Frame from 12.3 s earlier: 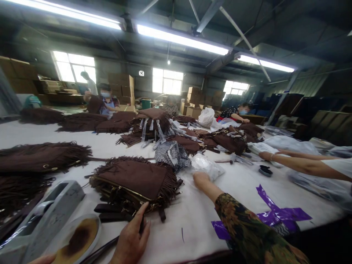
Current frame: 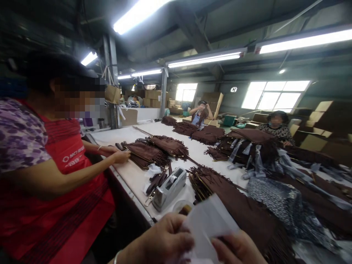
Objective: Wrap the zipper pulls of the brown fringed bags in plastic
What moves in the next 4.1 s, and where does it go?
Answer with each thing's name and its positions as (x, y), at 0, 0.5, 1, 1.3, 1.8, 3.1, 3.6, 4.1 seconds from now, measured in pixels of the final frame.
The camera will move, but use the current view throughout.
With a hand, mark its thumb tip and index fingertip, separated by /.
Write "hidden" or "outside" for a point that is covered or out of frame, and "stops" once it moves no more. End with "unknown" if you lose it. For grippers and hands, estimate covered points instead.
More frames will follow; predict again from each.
bunch of translucent plastic sleeves: (209, 226) (167, 158) (157, 169) stops
left hand: (195, 240)/(200, 245) (161, 162)/(163, 153) (168, 184)/(169, 177) (210, 262)/(215, 259) (250, 250)/(244, 247) (227, 200)/(229, 204) (240, 190)/(245, 193) (232, 202)/(235, 205)

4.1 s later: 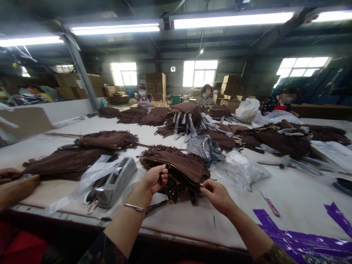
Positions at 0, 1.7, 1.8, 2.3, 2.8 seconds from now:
right hand: (202, 187)/(203, 190) (185, 206)/(184, 214) (188, 208)/(187, 213) (207, 203)/(207, 204) (211, 207)/(208, 207)

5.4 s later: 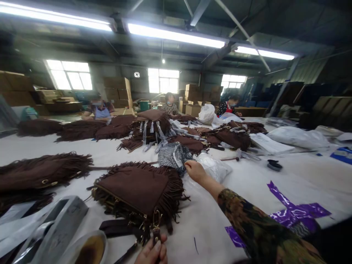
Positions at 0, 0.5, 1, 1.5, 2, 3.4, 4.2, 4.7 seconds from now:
brown fringed bag with wrist strap: (140, 187) (140, 188) (140, 190) (138, 193) (143, 190) (141, 202) (141, 195) (139, 194)
translucent plastic sleeve: hidden (176, 162) (182, 175) outside (181, 253) outside outside outside
right hand: (186, 165)/(185, 168) (176, 163)/(178, 164) (187, 182)/(188, 187) (172, 236)/(176, 243) (176, 227)/(174, 234) outside outside (166, 235)/(166, 233)

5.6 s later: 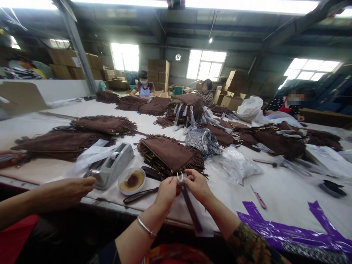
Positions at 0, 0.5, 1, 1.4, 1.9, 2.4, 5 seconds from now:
brown fringed bag with wrist strap: (172, 153) (171, 153) (172, 153) (171, 154) (172, 155) (171, 156) (163, 156)
translucent plastic sleeve: (195, 210) (194, 205) (180, 223) (176, 221) (165, 226) (163, 234) (149, 227)
left hand: (180, 177)/(183, 181) (187, 184)/(186, 189) (183, 195)/(181, 197) (182, 183)/(182, 188) (179, 184)/(178, 190) (172, 189)/(173, 195) unknown
right hand: (185, 178)/(184, 171) (184, 168)/(185, 166) (183, 170)/(185, 167) (183, 169)/(184, 167) (183, 186)/(178, 185) (174, 186)/(173, 188) (160, 195)/(161, 198)

